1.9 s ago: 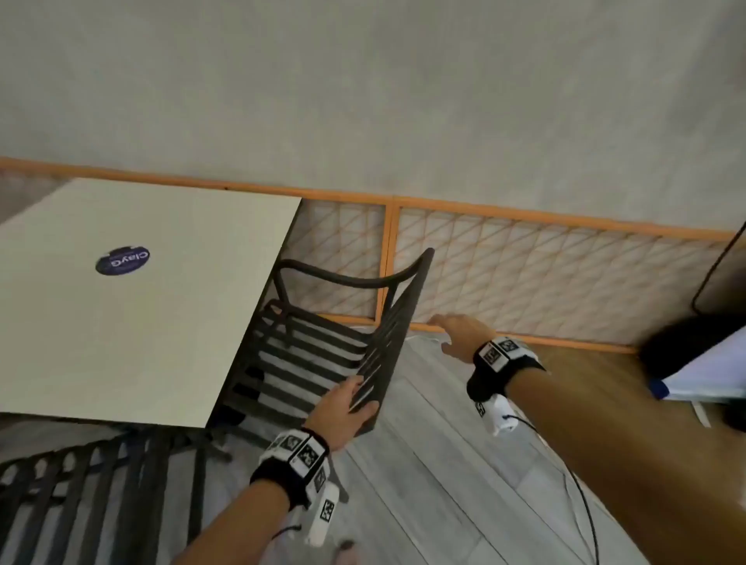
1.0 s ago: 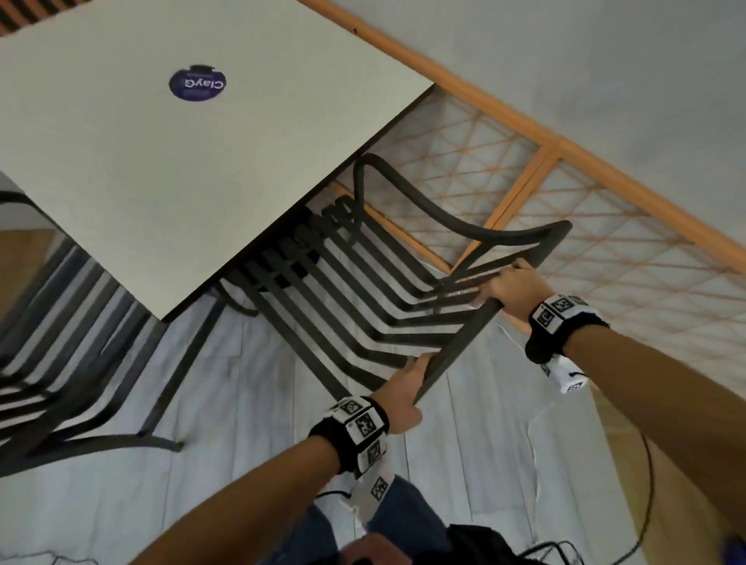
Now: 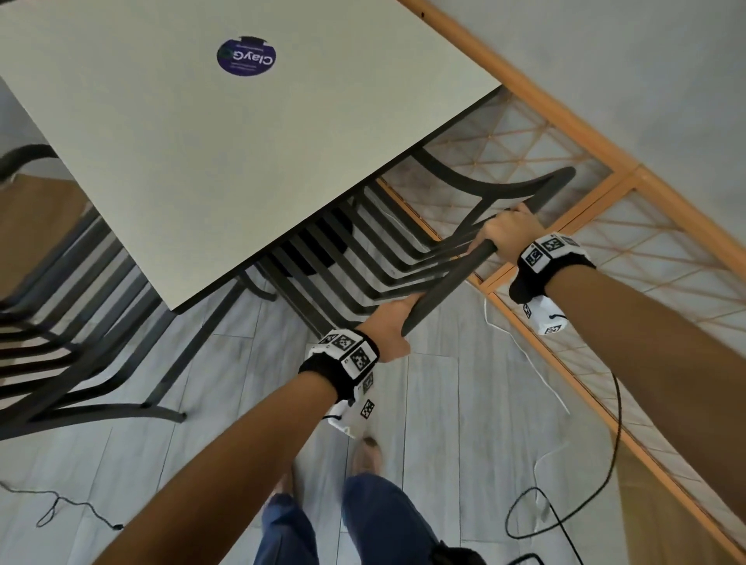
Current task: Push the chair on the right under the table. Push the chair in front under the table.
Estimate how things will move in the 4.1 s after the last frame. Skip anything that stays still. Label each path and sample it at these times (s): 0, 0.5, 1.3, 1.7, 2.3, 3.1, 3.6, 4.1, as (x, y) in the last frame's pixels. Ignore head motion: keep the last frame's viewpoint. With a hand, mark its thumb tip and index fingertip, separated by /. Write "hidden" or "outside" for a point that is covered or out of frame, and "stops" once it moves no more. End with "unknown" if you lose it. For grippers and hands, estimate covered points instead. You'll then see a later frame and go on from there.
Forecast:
dark slatted armchair: (402, 256) (391, 261) (243, 300) stops
dark slatted armchair: (76, 320) (76, 320) (76, 320) outside outside outside outside outside
left hand: (403, 342)/(425, 293) (366, 370)/(376, 330) outside outside outside outside outside outside
right hand: (477, 244)/(475, 249) (477, 251)/(471, 249) outside outside outside outside outside outside

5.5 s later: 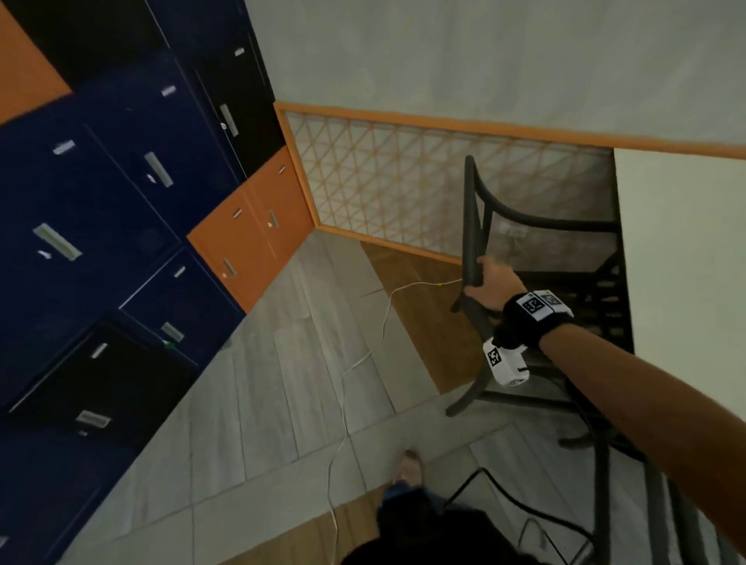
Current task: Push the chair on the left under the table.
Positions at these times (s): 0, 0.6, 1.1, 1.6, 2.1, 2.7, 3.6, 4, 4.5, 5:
dark slatted armchair: (542, 291) (537, 274) (518, 255) (532, 236) (547, 228) (546, 219) (543, 243) (543, 244) (543, 241) (549, 249)
right hand: (465, 290)/(479, 264) (455, 284)/(476, 257) (460, 264)/(475, 249) (474, 244)/(486, 234) (497, 245)/(511, 234) (544, 261)/(549, 269) (556, 342)/(548, 325) stops

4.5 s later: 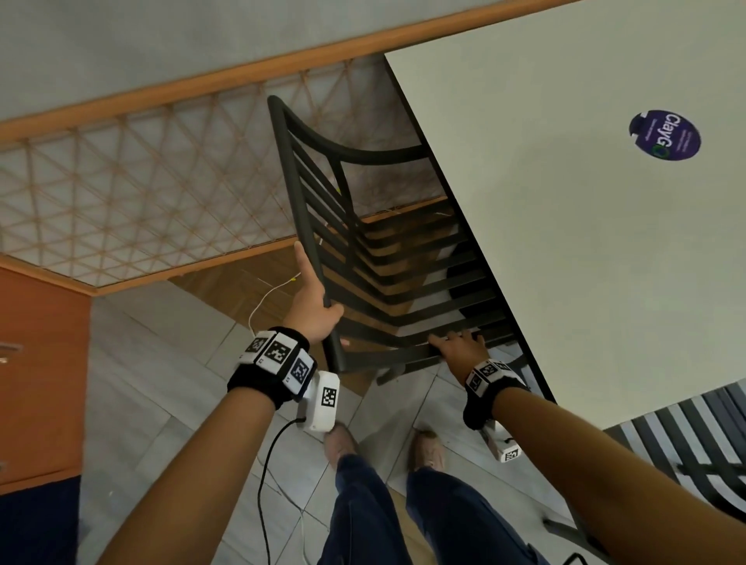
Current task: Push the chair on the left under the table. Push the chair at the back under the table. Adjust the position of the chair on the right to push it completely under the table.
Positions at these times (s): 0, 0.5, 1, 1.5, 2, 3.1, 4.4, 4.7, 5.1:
dark slatted armchair: (688, 443) (688, 443) (688, 443) (688, 443) (688, 443) (717, 494) outside stops
dark slatted armchair: (373, 256) (384, 266) (389, 270) stops
left hand: (341, 304)/(298, 238) (347, 317)/(302, 248) (386, 434)/(335, 377) outside/(557, 547) outside (639, 502)/(605, 489) outside/(697, 472) outside outside
right hand: (447, 357)/(432, 341) (452, 360)/(433, 337) (508, 489)/(485, 459) outside outside outside outside outside outside

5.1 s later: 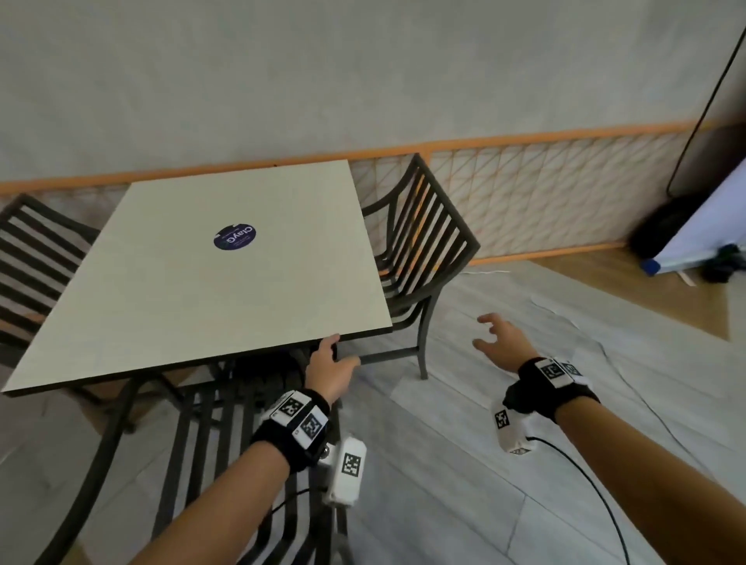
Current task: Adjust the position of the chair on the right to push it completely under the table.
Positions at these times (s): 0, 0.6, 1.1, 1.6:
dark slatted armchair: (414, 256) (415, 237) (407, 245) (404, 249)
left hand: (355, 362)/(338, 338) (425, 276)/(412, 266) (424, 279)/(420, 281) (434, 269)/(437, 283)
right hand: (472, 342)/(480, 324) (458, 229)/(463, 211) (453, 231)/(460, 208) (454, 225)/(455, 205)

